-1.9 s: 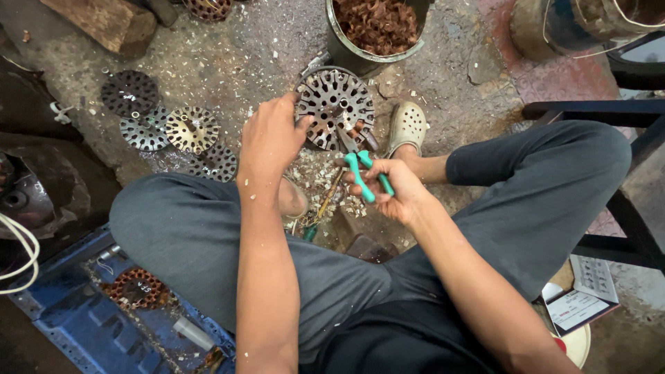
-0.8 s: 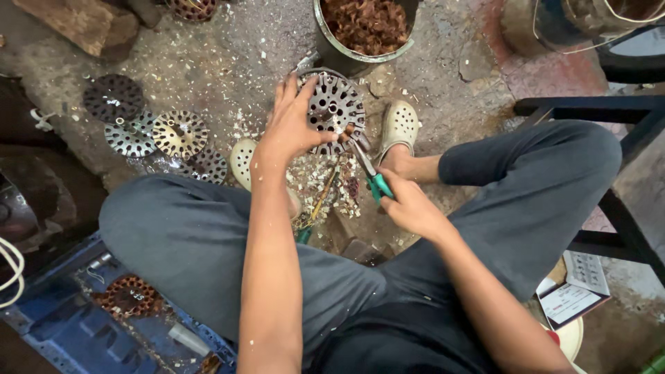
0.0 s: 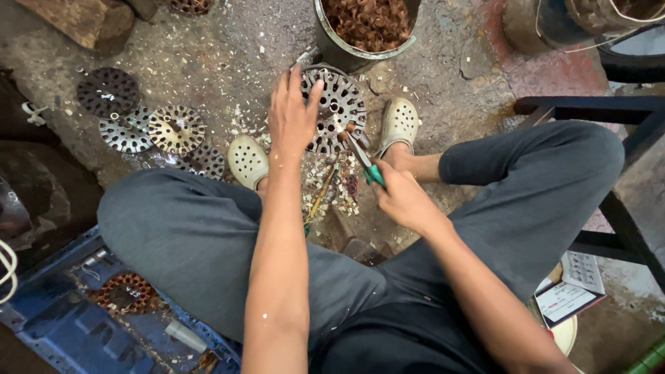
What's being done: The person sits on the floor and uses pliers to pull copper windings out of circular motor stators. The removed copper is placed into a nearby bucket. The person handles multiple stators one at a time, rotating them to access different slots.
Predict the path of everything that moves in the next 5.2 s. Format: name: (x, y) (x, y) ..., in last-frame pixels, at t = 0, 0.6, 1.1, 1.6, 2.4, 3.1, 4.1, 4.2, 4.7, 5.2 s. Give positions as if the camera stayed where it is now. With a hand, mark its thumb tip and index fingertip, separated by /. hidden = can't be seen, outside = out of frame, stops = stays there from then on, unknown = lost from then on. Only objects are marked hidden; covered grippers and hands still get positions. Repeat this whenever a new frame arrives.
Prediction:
teal-handled pliers: (370, 168) (359, 168) (349, 149) (344, 157) (351, 180) (359, 174) (388, 29) (396, 59) (401, 118) (379, 167)
silver slotted stator: (331, 110) (330, 113) (320, 104) (317, 107) (326, 117) (324, 111) stops
copper winding piece: (346, 131) (344, 131) (335, 121) (333, 124) (341, 140) (340, 135) (372, 0) hidden hidden hidden
left hand: (320, 82)/(295, 64) (317, 82)/(296, 66) (307, 72)/(288, 57) (304, 77)/(286, 63) (313, 80)/(294, 67) (307, 77)/(292, 66) stops
right hand: (374, 183)/(371, 161) (359, 163)/(351, 179) (343, 162)/(360, 162) (337, 173)/(355, 166) (345, 191)/(348, 191) (365, 163)/(359, 176) (401, 68)/(404, 23) (399, 81)/(400, 42) (398, 142)/(391, 121) (385, 197)/(378, 180)

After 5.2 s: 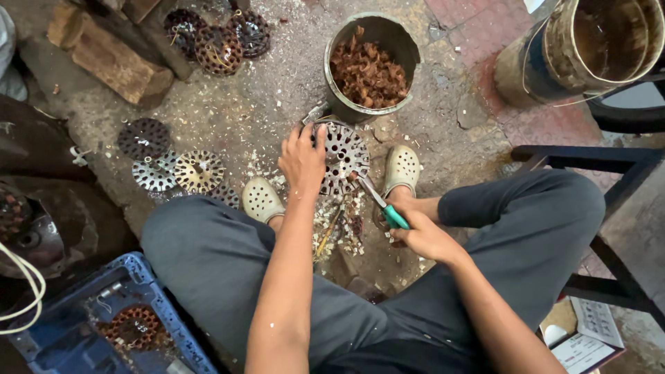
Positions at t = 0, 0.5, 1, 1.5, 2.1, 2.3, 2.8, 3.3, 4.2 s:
teal-handled pliers: (386, 207) (382, 206) (380, 201) (373, 201) (375, 202) (375, 193) (373, 198) (373, 206) (368, 205)
right hand: (391, 235)/(385, 219) (383, 222)/(382, 213) (375, 214)/(382, 217) (371, 217)/(372, 209) (372, 214)/(373, 212) (378, 218)/(386, 185) (388, 224)/(387, 193) (385, 231)/(362, 216) (372, 207)/(358, 220)

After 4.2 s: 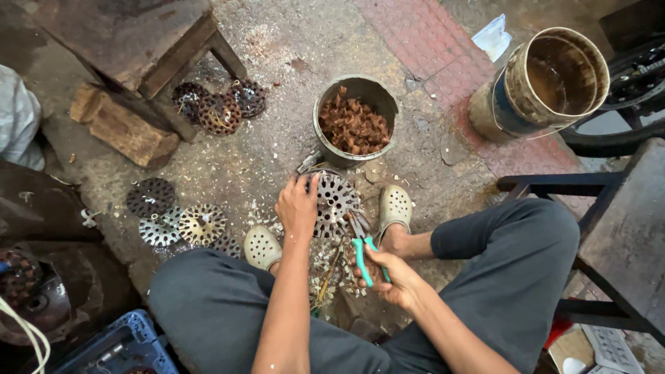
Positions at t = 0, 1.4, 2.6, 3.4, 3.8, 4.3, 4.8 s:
teal-handled pliers: (364, 244) (391, 171) (432, 234) (472, 167) (406, 204) (490, 258) (401, 229)
silver slotted stator: (328, 205) (325, 207) (333, 201) (278, 182) (293, 209) (311, 196) (326, 225)
left hand: (316, 176)/(306, 176) (312, 176)/(303, 176) (326, 188)/(325, 170) (298, 205)/(289, 186) (302, 235)/(292, 206) (323, 228)/(306, 212) (320, 248)/(312, 235)
right hand: (368, 246)/(355, 260) (394, 185)/(394, 155) (428, 237)/(420, 229) (432, 193)/(442, 160) (406, 201)/(408, 182) (419, 257)/(427, 245) (408, 242)/(408, 225)

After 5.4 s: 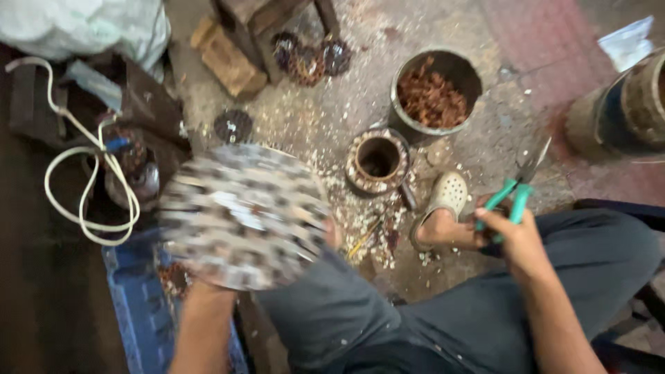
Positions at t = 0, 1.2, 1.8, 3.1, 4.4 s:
teal-handled pliers: (516, 189) (482, 181) (461, 179) (221, 320) (428, 154)
silver slotted stator: (244, 216) (259, 261) (257, 270) hidden hidden
left hand: (263, 248)/(260, 233) (244, 267)/(244, 268) (278, 295)/(273, 292) (279, 254)/(266, 234) (281, 102)/(287, 79)
right hand: (480, 214)/(478, 209) (462, 200)/(461, 199) (446, 202)/(444, 201) (244, 349)/(239, 347) (460, 162)/(449, 153)

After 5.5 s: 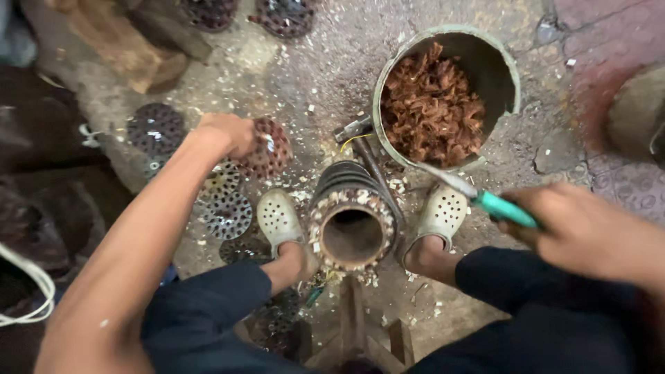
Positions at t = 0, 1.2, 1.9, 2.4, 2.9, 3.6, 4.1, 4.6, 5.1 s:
teal-handled pliers: (482, 198) (420, 268) (379, 272) (386, 278) (389, 271) (378, 247) (379, 254) (367, 264) (378, 255)
copper-wound stator with yellow wire: (262, 149) (334, 222) (334, 194) (335, 199) stops
left hand: (248, 144)/(244, 138) (285, 187)/(277, 170) (306, 156)/(312, 154) (314, 164)/(310, 156) (319, 164)/(313, 164) (319, 168)/(314, 174) (320, 168)/(313, 162) stops
right hand: (512, 231)/(501, 220) (430, 301)/(420, 278) (383, 300)/(382, 266) (389, 309)/(390, 289) (394, 293)/(395, 282) (383, 256)/(381, 232) (373, 267)/(387, 256) (359, 279)/(357, 272) (375, 269)/(387, 252)

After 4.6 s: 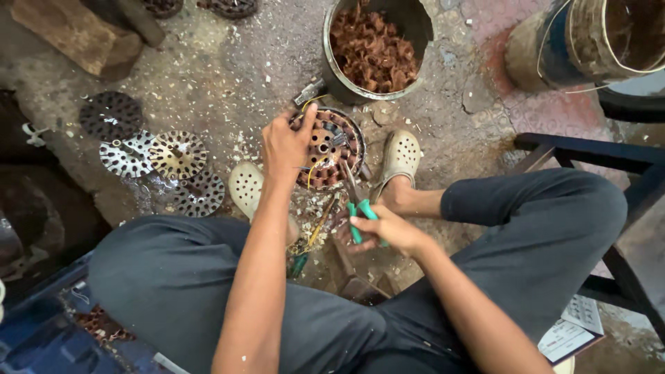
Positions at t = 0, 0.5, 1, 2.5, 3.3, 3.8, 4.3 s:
teal-handled pliers: (359, 206) (368, 194) (360, 206) (421, 125) (388, 166) (379, 165) (375, 203)
right hand: (354, 219)/(349, 217) (367, 208)/(376, 190) (361, 212)/(348, 217) (418, 148)/(416, 128) (392, 179)/(386, 163) (385, 170)/(383, 155) (373, 206)/(369, 221)

